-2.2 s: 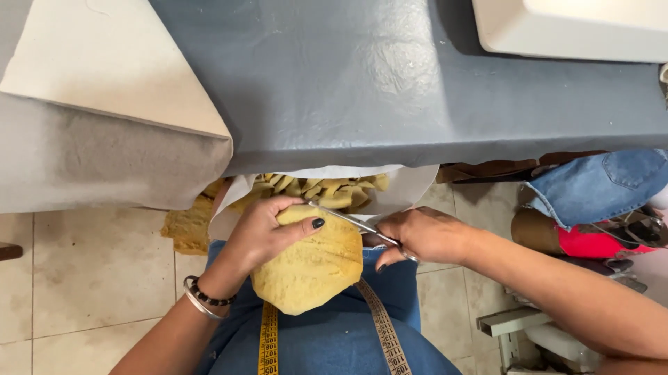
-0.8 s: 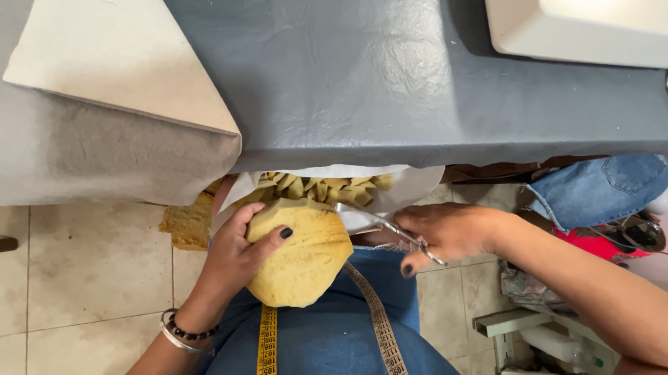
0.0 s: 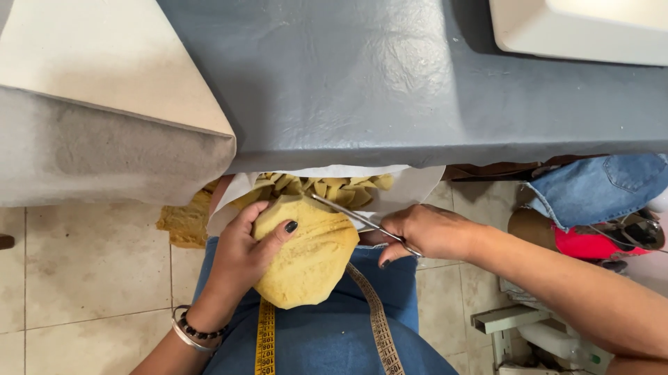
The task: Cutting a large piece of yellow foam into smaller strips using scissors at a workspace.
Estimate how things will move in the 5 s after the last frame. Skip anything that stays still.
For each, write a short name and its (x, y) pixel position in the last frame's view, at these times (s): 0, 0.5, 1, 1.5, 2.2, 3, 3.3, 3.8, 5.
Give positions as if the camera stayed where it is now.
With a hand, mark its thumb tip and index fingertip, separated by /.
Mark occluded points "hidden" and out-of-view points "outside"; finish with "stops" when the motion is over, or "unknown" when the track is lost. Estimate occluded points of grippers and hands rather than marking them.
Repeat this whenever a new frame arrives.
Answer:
large yellow foam piece: (305, 252) (315, 254) (315, 248) (319, 260) (310, 262) (446, 253) (457, 252) (453, 246) (436, 244)
metal scissors: (372, 225) (362, 224) (365, 216) (363, 226) (371, 224) (515, 261) (523, 264) (523, 255) (503, 250)
left hand: (292, 223)/(279, 206) (306, 225)/(299, 206) (309, 216)/(298, 201) (310, 244)/(310, 215) (302, 246)/(297, 216) (320, 172)/(328, 158) (321, 171)/(327, 158) (268, 185)/(285, 163) (294, 189)/(323, 159)
right hand: (377, 262)/(395, 245) (370, 277)/(383, 235) (379, 255)/(396, 238) (373, 280)/(381, 232) (385, 272)/(390, 241) (468, 291)/(468, 266) (476, 289)/(474, 265) (469, 285)/(464, 259) (456, 283)/(457, 255)

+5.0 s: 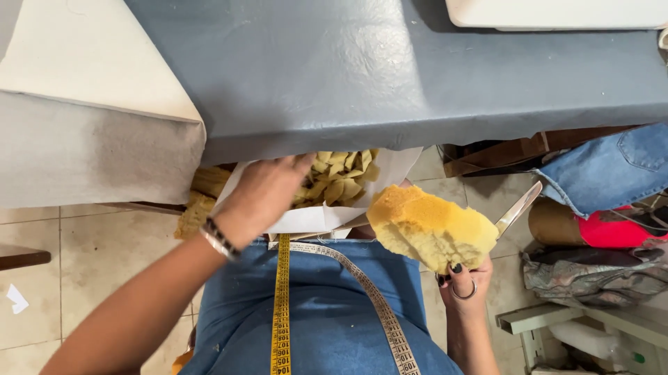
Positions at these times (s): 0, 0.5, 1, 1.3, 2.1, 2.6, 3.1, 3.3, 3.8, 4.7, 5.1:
large yellow foam piece: (432, 228) (433, 228) (431, 224) (429, 225) (365, 200) (402, 200) (400, 199) (398, 202) (295, 249) (251, 249) (251, 248)
metal scissors: (500, 228) (503, 229) (499, 224) (496, 224) (458, 207) (487, 219) (485, 219) (482, 220) (361, 199) (322, 235) (328, 234)
white bag of foam scraps: (318, 187) (306, 194) (313, 192) (316, 191) (311, 196) (313, 198) (301, 195) (300, 198) (319, 185) stops
left hand: (286, 181)/(312, 152) (339, 257)/(344, 252) (295, 231)/(283, 186) (279, 215)/(281, 197) (270, 172)/(286, 157) (302, 152)/(306, 143) (322, 234)/(331, 239) (340, 258)/(343, 261) (284, 293)/(264, 214) (247, 267)/(235, 243) (246, 264)/(236, 245)
right hand: (454, 264)/(455, 238) (451, 265)/(455, 255) (450, 260)/(454, 253) (448, 259)/(454, 248) (404, 235)/(425, 200) (427, 239)/(447, 217) (424, 238)/(446, 216) (422, 241)/(444, 216) (348, 256)/(337, 220) (319, 290)/(352, 254) (332, 284)/(357, 263)

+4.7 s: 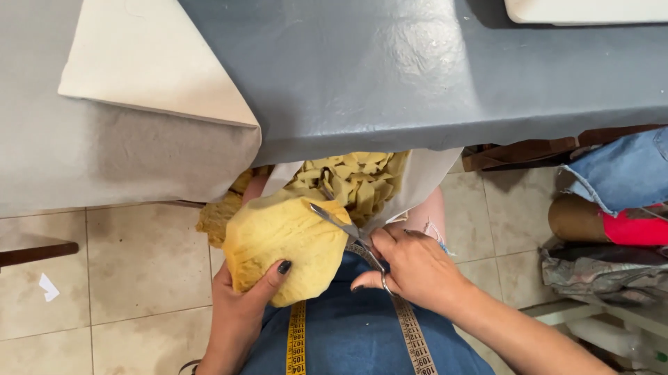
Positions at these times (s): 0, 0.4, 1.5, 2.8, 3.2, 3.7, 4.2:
large yellow foam piece: (287, 247) (287, 246) (293, 246) (319, 241) (321, 238) (327, 242) (329, 243)
metal scissors: (355, 233) (361, 233) (370, 233) (380, 231) (388, 226) (379, 226) (405, 239)
left hand: (284, 266)/(269, 241) (283, 263)/(271, 243) (285, 262)/(273, 239) (312, 252)/(298, 227) (311, 247)/(285, 212) (318, 252)/(302, 229) (314, 252)/(298, 217)
right hand: (353, 289)/(385, 253) (366, 283)/(390, 263) (377, 283)/(398, 269) (389, 281)/(403, 253) (395, 269)/(409, 256) (383, 275)/(408, 244) (414, 280)/(406, 257)

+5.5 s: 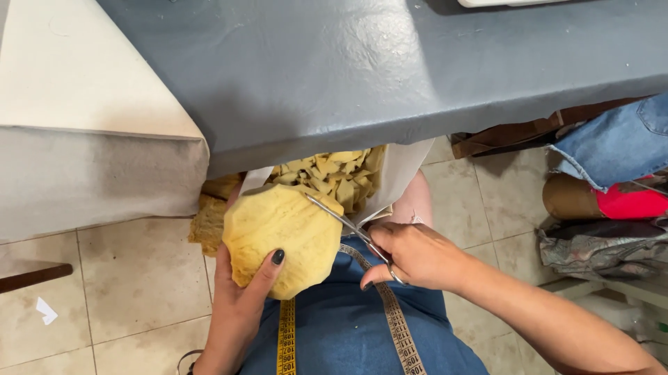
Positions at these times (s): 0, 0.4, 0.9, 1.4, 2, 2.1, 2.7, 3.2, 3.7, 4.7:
large yellow foam piece: (283, 241) (282, 241) (295, 235) (288, 231) (271, 228) (277, 230) (283, 233) (293, 237) (277, 234) (281, 236)
metal scissors: (359, 232) (362, 225) (368, 241) (365, 231) (360, 242) (355, 247) (353, 238) (353, 231) (370, 223) (355, 240)
left hand: (275, 256)/(249, 219) (272, 263)/(246, 230) (283, 257)/(259, 220) (274, 248)/(251, 210) (256, 255)/(232, 217) (264, 257)/(241, 221) (276, 258)/(252, 225) (300, 265)/(270, 231) (268, 259)/(243, 227) (272, 256)/(249, 226)
right hand: (365, 286)/(386, 251) (371, 271)/(392, 252) (383, 289)/(381, 272) (360, 261)/(375, 265) (376, 299)/(368, 282) (361, 304)/(362, 276) (347, 287)/(370, 274) (344, 284)/(375, 243) (374, 267)/(382, 258) (355, 282)/(369, 275)

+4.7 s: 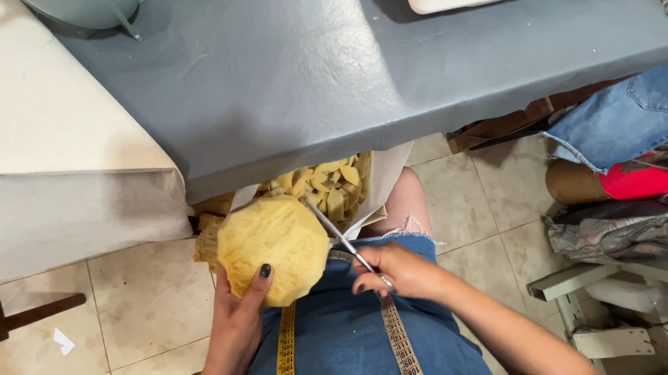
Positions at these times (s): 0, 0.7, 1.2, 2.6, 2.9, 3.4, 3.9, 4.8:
large yellow foam piece: (272, 249) (288, 254) (292, 258) (304, 258) (314, 260) (304, 255) (317, 261) (313, 261)
metal scissors: (348, 246) (344, 244) (359, 254) (372, 227) (362, 245) (363, 228) (354, 242) (356, 237)
left hand: (263, 270)/(242, 242) (281, 274)/(261, 243) (280, 278)/(264, 240) (286, 269)/(266, 233) (300, 270)/(288, 234) (288, 261)/(267, 221) (303, 266)/(286, 218) (304, 246)/(302, 210)
right hand: (351, 287)/(365, 280) (352, 292)/(372, 269) (378, 303)/(377, 277) (385, 269)/(388, 251) (376, 291)/(363, 254) (376, 274)/(396, 259) (366, 292)/(371, 258) (366, 286)/(370, 251)

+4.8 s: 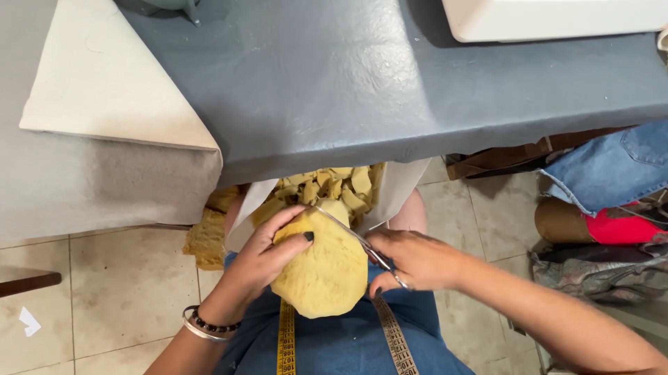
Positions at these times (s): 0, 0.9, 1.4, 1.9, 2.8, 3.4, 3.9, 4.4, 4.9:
large yellow foam piece: (319, 260) (309, 265) (316, 265) (314, 276) (298, 270) (310, 265) (303, 264) (308, 267) (306, 274)
metal scissors: (362, 243) (366, 243) (360, 243) (362, 245) (370, 236) (349, 245) (364, 243) (351, 251) (358, 249)
left hand: (313, 245)/(313, 210) (312, 241)/(312, 212) (322, 237)/(321, 215) (326, 250)/(325, 234) (289, 260)/(284, 217) (302, 253)/(297, 219) (291, 250)/(288, 216) (299, 252)/(298, 219) (304, 255)/(304, 225)
right hand: (369, 291)/(373, 259) (383, 311)/(387, 258) (366, 289)/(383, 268) (385, 307)/(390, 259) (374, 281)/(387, 267) (352, 293)/(375, 262) (380, 292)/(383, 272) (354, 299)/(370, 279) (367, 308)/(378, 251)

